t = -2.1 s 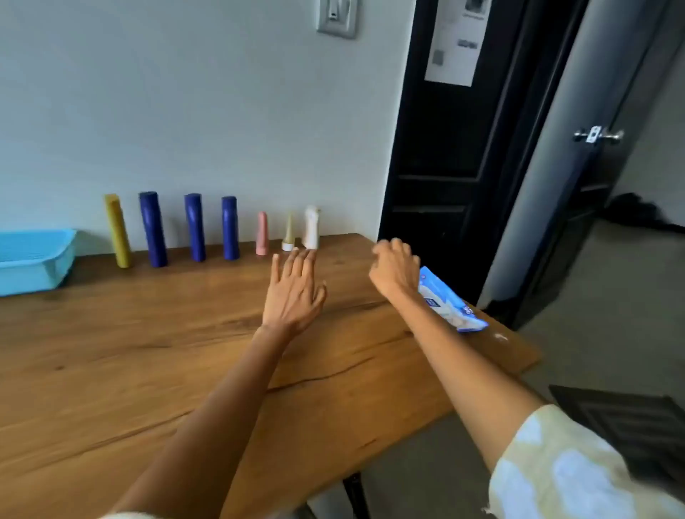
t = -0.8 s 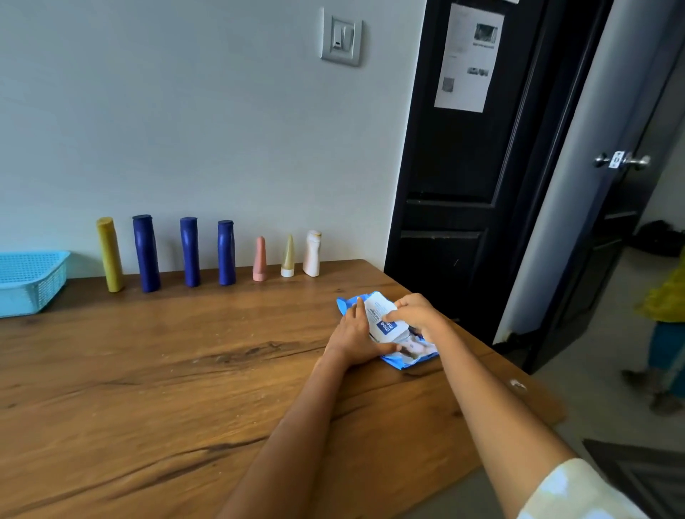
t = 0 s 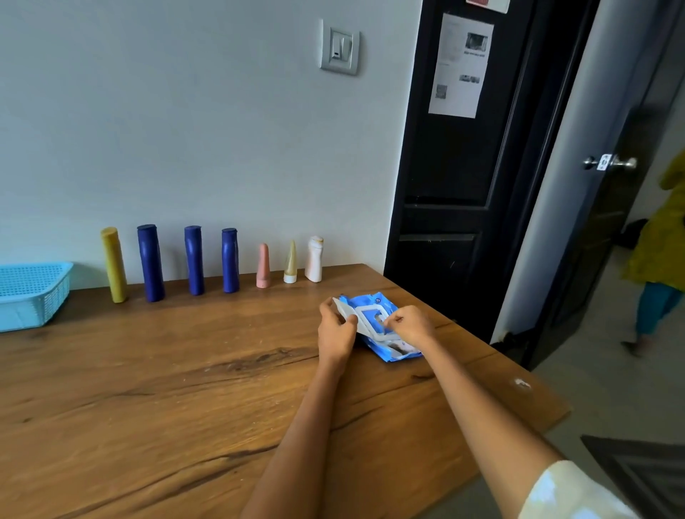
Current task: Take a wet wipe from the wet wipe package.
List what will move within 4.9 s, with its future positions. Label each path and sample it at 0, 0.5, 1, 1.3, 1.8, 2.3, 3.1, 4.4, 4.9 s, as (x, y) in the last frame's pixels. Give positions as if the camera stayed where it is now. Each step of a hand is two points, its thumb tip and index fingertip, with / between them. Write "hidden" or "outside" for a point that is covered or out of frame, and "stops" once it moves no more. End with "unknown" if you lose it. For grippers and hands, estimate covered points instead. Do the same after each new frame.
white wet wipe: hidden hidden (385, 318) (386, 318) (391, 311) (393, 313) (386, 311) (317, 337) (335, 337)
left hand: (349, 317)/(332, 298) (348, 318)/(334, 299) (349, 318)/(332, 299) (348, 318)/(332, 299) (350, 317)/(331, 299) (349, 317)/(332, 299) (378, 297)/(375, 303) (343, 284)/(315, 281) (364, 278)/(363, 299)
right hand: (390, 322)/(388, 331) (382, 318)/(385, 325) (395, 308)/(395, 318) (383, 303)/(389, 315) (395, 300)/(395, 303) (387, 312)/(398, 310) (401, 300)/(387, 311) (373, 317)/(381, 325) (391, 284)/(381, 309)

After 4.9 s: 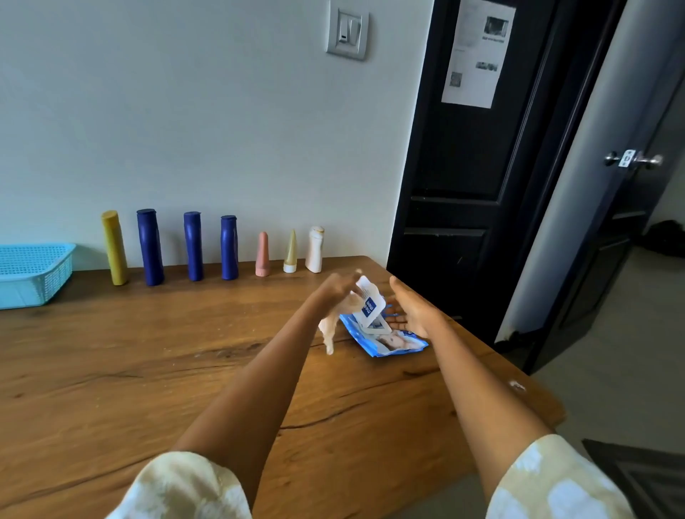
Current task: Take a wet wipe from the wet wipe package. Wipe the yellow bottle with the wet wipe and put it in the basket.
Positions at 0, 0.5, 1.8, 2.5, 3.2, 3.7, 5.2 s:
blue wet wipe package: (379, 326) (372, 322) (395, 310) stops
white wet wipe: (329, 330) (331, 334) (253, 269) (182, 219) (162, 232) (148, 286) (109, 198)
yellow bottle: (115, 248) (115, 248) (115, 248) (115, 248) (99, 250) (95, 307) (91, 234)
left hand: (361, 271)/(359, 293) (358, 316)/(356, 314) (245, 259)/(254, 256) (112, 217)/(78, 203) (81, 217)/(74, 220) (83, 277)/(83, 275) (51, 193)/(108, 194)
right hand: (388, 278)/(377, 303) (379, 317)/(383, 329) (261, 259)/(256, 260) (182, 215)/(191, 210) (168, 224)/(166, 214) (151, 275)/(141, 276) (113, 197)/(108, 186)

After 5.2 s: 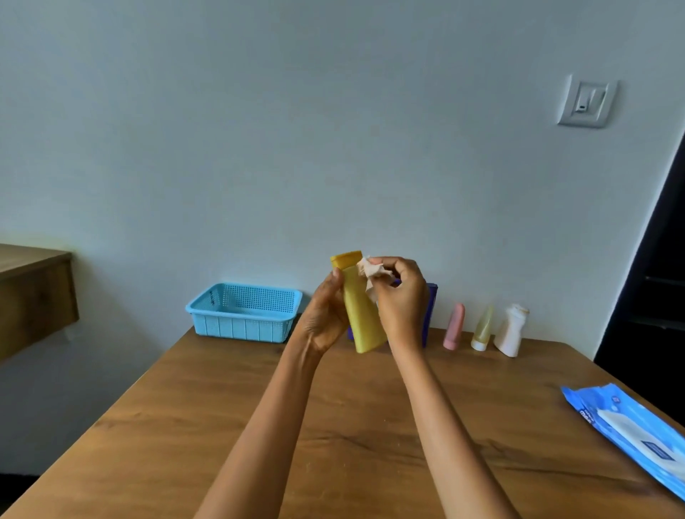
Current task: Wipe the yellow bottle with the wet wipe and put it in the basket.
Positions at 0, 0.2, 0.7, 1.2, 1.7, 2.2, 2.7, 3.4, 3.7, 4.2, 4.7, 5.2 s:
white wet wipe: (372, 272) (366, 272) (347, 281) (333, 274) (348, 274) (350, 266) (364, 271) (360, 303) (355, 293) (347, 313) (361, 308) (355, 256)
yellow bottle: (359, 303) (358, 303) (350, 297) (336, 281) (348, 292) (349, 286) (355, 286) (343, 283) (342, 278) (337, 278) (342, 282) (361, 295)
left hand: (351, 270)/(372, 267) (353, 271)/(371, 271) (345, 263)/(364, 268) (322, 255)/(344, 259) (326, 259)/(349, 264) (327, 254)/(351, 259) (341, 251)/(356, 259) (334, 251)/(345, 256) (329, 247)/(344, 252) (325, 251)/(337, 256) (329, 250)/(344, 255) (349, 254)/(365, 262)
right hand: (375, 271)/(375, 262) (371, 272)/(368, 258) (350, 290)/(343, 269) (337, 287)/(335, 266) (349, 280)/(350, 271) (344, 261)/(343, 257) (365, 266)/(357, 256) (367, 302)/(360, 288) (361, 296)/(354, 284) (351, 313)/(345, 302) (364, 308)/(360, 301) (361, 257)/(351, 245)

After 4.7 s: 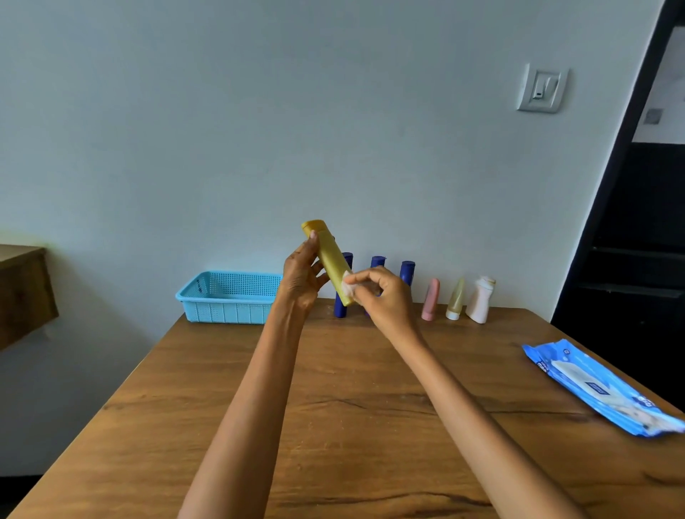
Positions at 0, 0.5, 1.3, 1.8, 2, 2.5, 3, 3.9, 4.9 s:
white wet wipe: (349, 285) (342, 237) (329, 269) (349, 237) (340, 248) (343, 229) (342, 260) (324, 251) (360, 264)
yellow bottle: (331, 262) (349, 272) (329, 265) (344, 272) (338, 266) (328, 276) (327, 275) (320, 276) (338, 277)
left hand: (316, 233)/(330, 237) (336, 235)/(350, 243) (326, 237)/(325, 250) (337, 240)/(345, 247) (327, 234)/(339, 242) (324, 246)/(328, 252) (313, 249)/(319, 251) (309, 245)/(310, 242) (325, 251)/(335, 253)
right hand: (352, 285)/(347, 279) (347, 238)/(337, 227) (333, 279)/(328, 270) (355, 234)/(350, 226) (345, 252)/(340, 240) (354, 230)/(342, 224) (352, 254)/(339, 253) (328, 263)/(320, 245) (365, 259)/(362, 254)

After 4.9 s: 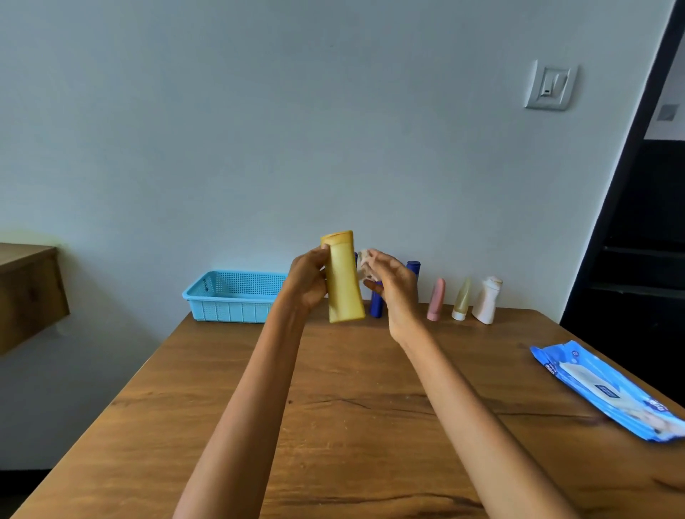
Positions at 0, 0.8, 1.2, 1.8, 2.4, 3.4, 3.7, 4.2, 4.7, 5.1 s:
white wet wipe: (364, 263) (366, 263) (366, 233) (344, 247) (358, 242) (355, 258) (355, 293) (340, 257) (341, 285) (335, 253)
yellow bottle: (342, 276) (361, 280) (365, 274) (348, 259) (355, 265) (340, 255) (335, 251) (342, 257) (343, 247) (343, 267)
left hand: (329, 251)/(339, 253) (358, 249)/(365, 252) (350, 243)/(364, 239) (339, 226)/(352, 230) (333, 229)/(351, 232) (317, 227)/(336, 229) (310, 227)/(328, 227) (327, 224)/(345, 235) (331, 226)/(344, 232) (338, 232)/(348, 234)
right hand: (368, 258)/(366, 254) (359, 265)/(361, 243) (372, 233)/(365, 222) (351, 254)/(342, 239) (368, 248)/(357, 233) (349, 288)/(350, 255) (351, 315)/(355, 277) (336, 277)/(338, 243) (340, 303)/(348, 264) (335, 243)/(339, 218)

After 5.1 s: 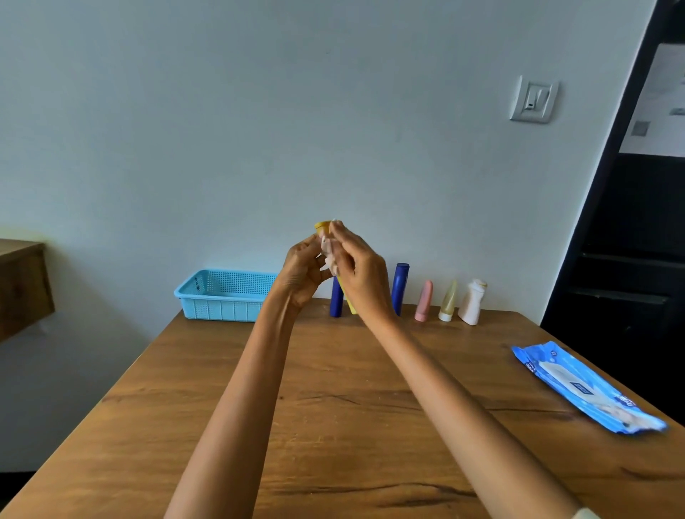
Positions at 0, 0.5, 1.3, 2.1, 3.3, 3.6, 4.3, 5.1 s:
white wet wipe: (329, 254) (346, 298) (336, 256) (332, 248) (354, 313) (362, 272) (357, 232) (342, 240)
yellow bottle: (336, 268) (327, 261) (334, 272) (341, 281) (338, 269) (341, 279) (337, 278) (336, 288)
left hand: (331, 234)/(342, 236) (312, 235)/(328, 237) (325, 236)/(328, 244) (329, 245)/(337, 248) (345, 247)/(327, 233) (349, 250)/(324, 243) (357, 269)/(341, 244) (360, 271)/(347, 249)
right hand: (329, 243)/(334, 220) (348, 301)/(348, 278) (341, 250)/(339, 239) (337, 247)/(334, 228) (351, 297)/(346, 315) (366, 258)/(372, 258) (363, 225)/(361, 220) (351, 244)/(349, 228)

